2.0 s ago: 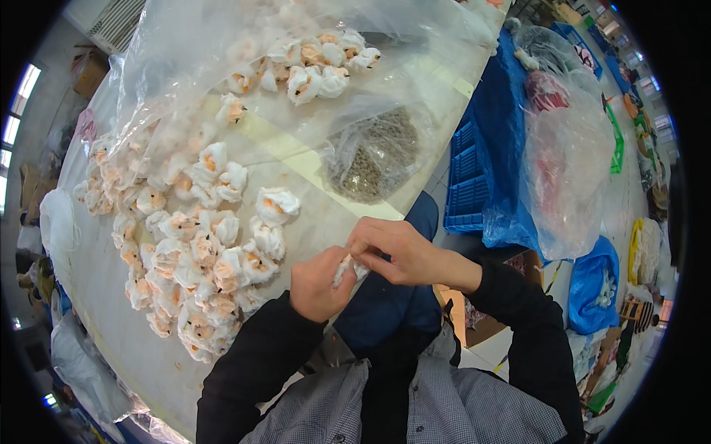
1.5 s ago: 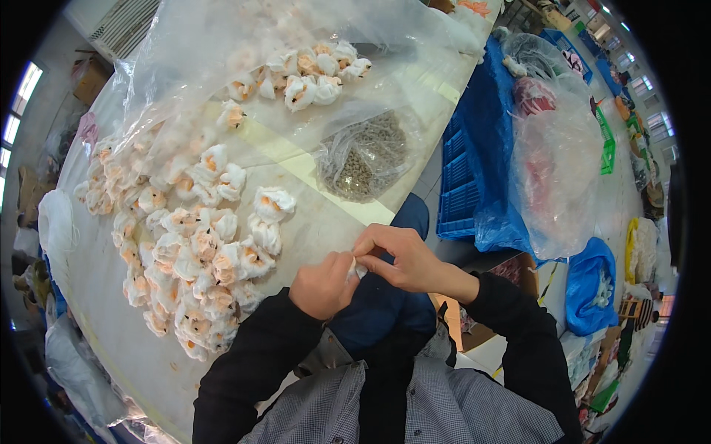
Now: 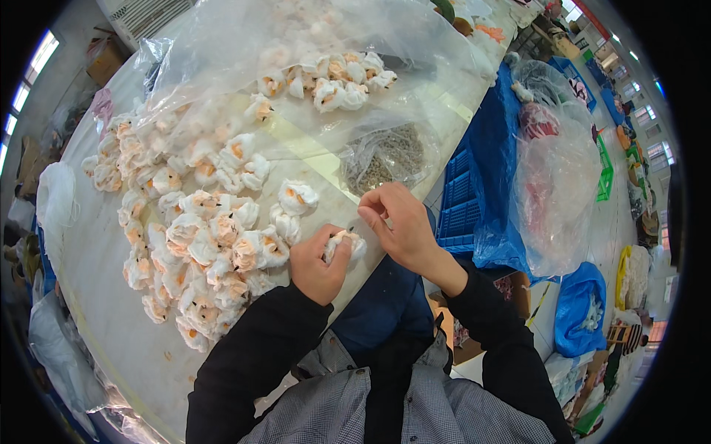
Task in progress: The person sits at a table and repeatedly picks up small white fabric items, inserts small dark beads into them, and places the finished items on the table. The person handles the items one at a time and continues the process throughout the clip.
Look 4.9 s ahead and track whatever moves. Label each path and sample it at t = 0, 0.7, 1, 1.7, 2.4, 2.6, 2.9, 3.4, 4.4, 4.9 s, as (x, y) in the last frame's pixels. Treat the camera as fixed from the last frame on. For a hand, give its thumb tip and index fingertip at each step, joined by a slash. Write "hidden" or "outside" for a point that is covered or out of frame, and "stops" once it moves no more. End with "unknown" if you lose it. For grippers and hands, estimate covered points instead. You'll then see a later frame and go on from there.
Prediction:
white and peach fabric toy piece: (345, 245) (346, 246) (344, 246) (350, 240) (354, 239) (356, 240) (361, 237) (371, 250) (321, 151) (292, 96)
left hand: (346, 239)/(345, 239) (346, 239)/(345, 240) (346, 240)/(344, 241) (357, 237)/(353, 231) (360, 232)/(360, 225) (362, 234)/(362, 226) (365, 234)/(364, 227) (369, 247)/(368, 238) (324, 159)/(305, 115) outside/(519, 235)
right hand: (364, 209)/(368, 205) (373, 179)/(383, 178) (374, 180)/(380, 176) (374, 182)/(375, 177) (369, 220)/(369, 220) (368, 224)/(369, 223) (372, 229)/(376, 225) (377, 240)/(381, 238) (397, 256)/(395, 255) (361, 259)/(366, 273)

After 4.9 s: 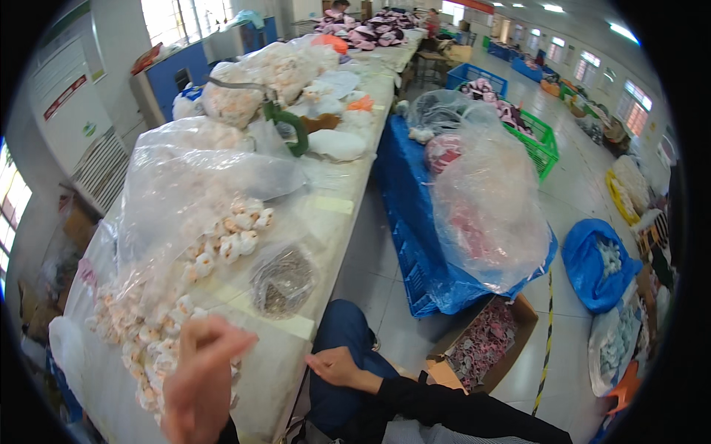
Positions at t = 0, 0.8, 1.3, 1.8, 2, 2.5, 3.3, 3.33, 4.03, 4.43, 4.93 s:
white and peach fabric toy piece: (186, 306) (186, 306) (186, 306) (186, 306) (186, 306) (186, 306) (186, 306) (186, 306) (194, 300) (180, 295) (283, 338)
left hand: (179, 422)/(243, 336) outside/(451, 438) outside/(465, 420) outside unknown
right hand: (307, 358)/(320, 367) (309, 364)/(316, 368) (310, 366)/(320, 370) (310, 366)/(317, 368) (310, 365)/(316, 368) (320, 358)/(337, 365) (318, 359)/(331, 365) (319, 358)/(332, 364) (318, 358)/(330, 365) (319, 360)/(331, 366) (294, 342)/(293, 328)

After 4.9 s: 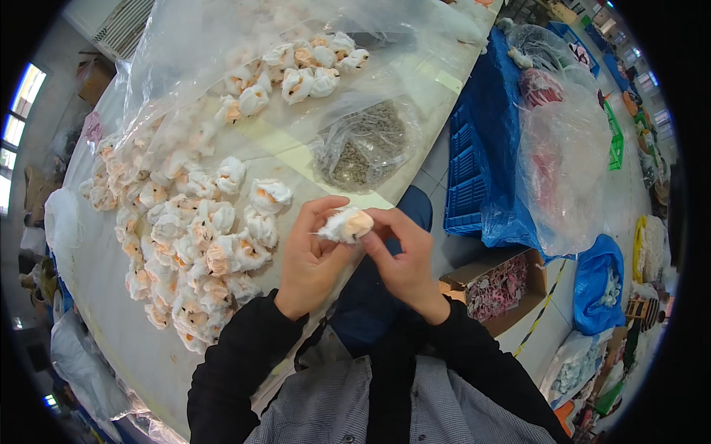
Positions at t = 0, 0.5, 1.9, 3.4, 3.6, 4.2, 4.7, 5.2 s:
white and peach fabric toy piece: (345, 225) (329, 242) (319, 228) (321, 260) (331, 271) (334, 273) (331, 268) (308, 241)
left hand: (353, 244)/(341, 199) (340, 233)/(334, 205) (321, 230)/(315, 206) (336, 262)/(336, 250) (342, 267)/(342, 255) (346, 271)/(352, 257) (345, 266)/(345, 258) (318, 235)/(320, 232)
right hand: (360, 233)/(364, 213) (355, 247)/(356, 240) (336, 239)/(342, 231) (345, 245)/(337, 225) (331, 257)/(311, 222) (351, 249)/(338, 215) (353, 243)/(339, 217) (358, 272)/(347, 248)

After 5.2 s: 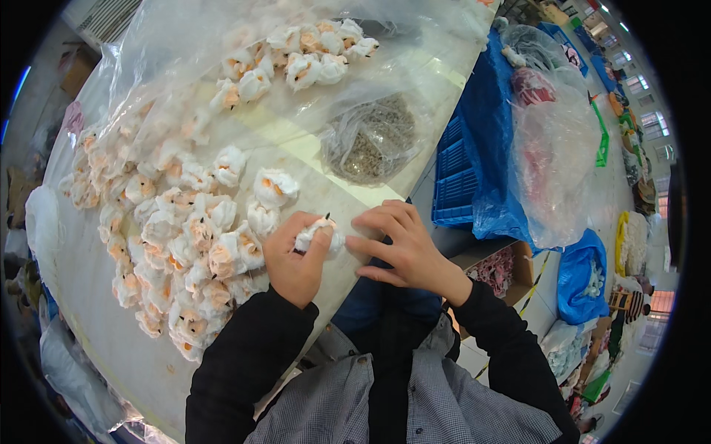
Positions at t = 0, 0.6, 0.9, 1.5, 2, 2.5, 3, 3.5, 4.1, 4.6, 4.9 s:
white and peach fabric toy piece: (320, 235) (331, 240) (337, 248) (339, 247) (338, 248) (341, 253) (344, 251) (344, 247) (335, 221) stops
left hand: (327, 228)/(327, 225) (338, 237)/(339, 231) (346, 244)/(343, 238) (346, 244)/(343, 237) (347, 247)/(345, 238) (347, 252)/(348, 242) (350, 250)/(350, 243) (347, 243)/(348, 233) (342, 233)/(343, 212) (338, 228)/(328, 216) (331, 227)/(319, 212)
right hand: (365, 266)/(356, 242) (362, 268)/(363, 259) (366, 231)/(366, 225) (364, 234)/(362, 226) (359, 240)/(361, 233) (360, 244)/(367, 240) (359, 246)/(361, 238) (378, 213)/(377, 205) (361, 159)/(366, 155) (357, 217)/(357, 209) (356, 224)/(354, 216)

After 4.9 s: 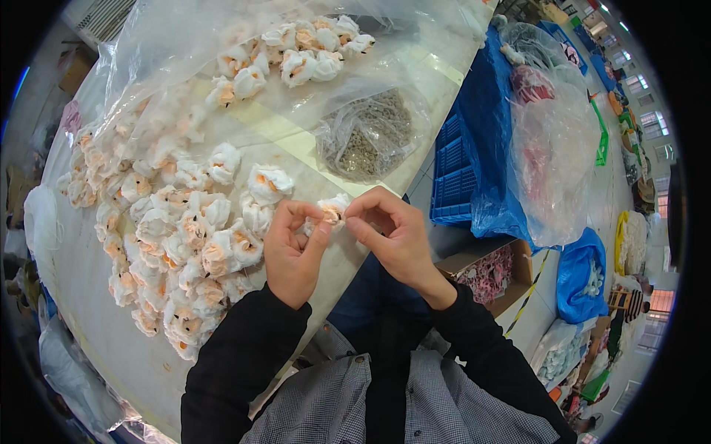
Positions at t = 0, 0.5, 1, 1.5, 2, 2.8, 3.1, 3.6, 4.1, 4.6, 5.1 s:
white and peach fabric toy piece: (329, 213) (329, 207) (332, 217) (336, 216) (322, 216) (337, 257) (329, 256) (302, 241) (320, 250) (326, 255) (334, 247)
left hand: (326, 225)/(314, 211) (322, 221)/(307, 195) (325, 234)/(316, 203) (326, 233)/(320, 210) (334, 234)/(324, 204) (344, 254)/(340, 253) (330, 250)/(325, 253) (300, 231)/(298, 246) (323, 243)/(323, 254) (330, 249)/(329, 259) (336, 252)/(332, 258)
right hand: (351, 223)/(349, 214) (353, 214)/(352, 197) (343, 214)/(342, 202) (342, 211)/(344, 198) (339, 225)/(347, 219) (345, 241)/(348, 242) (348, 234)/(353, 230) (335, 246)/(339, 235) (350, 226)/(343, 225) (349, 236)/(340, 236) (349, 247)/(351, 241)

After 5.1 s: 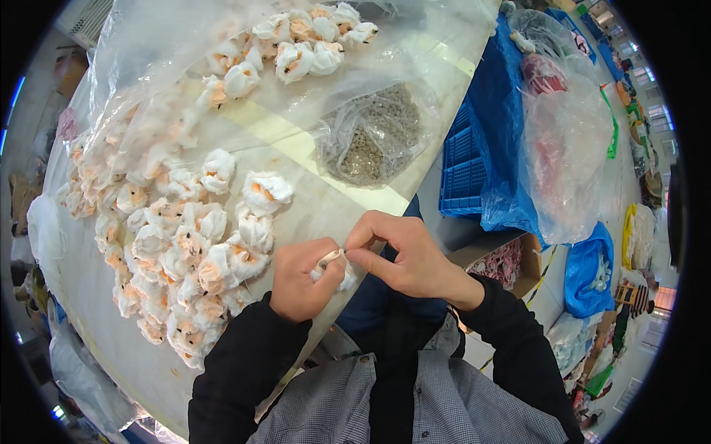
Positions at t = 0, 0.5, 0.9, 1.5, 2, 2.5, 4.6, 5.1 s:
white and peach fabric toy piece: (334, 266) (338, 270) (340, 275) (344, 246) (307, 33) stops
white and peach fabric toy piece: (218, 170) (218, 170) (218, 170) (218, 170) (218, 177) (339, 226) (335, 263) (325, 251)
left hand: (339, 262)/(336, 268) (342, 270)/(342, 269) (346, 270)/(346, 273) (348, 254)/(349, 233) (344, 233)/(348, 228) (334, 238)/(310, 191) (351, 257)/(350, 252) (333, 240)/(333, 237)
right hand: (353, 257)/(356, 251) (356, 265)/(362, 256) (362, 270)/(360, 258) (358, 235)/(368, 231) (221, 178)/(231, 161) (353, 204)/(347, 197) (356, 244)/(364, 249) (367, 145)/(369, 138)

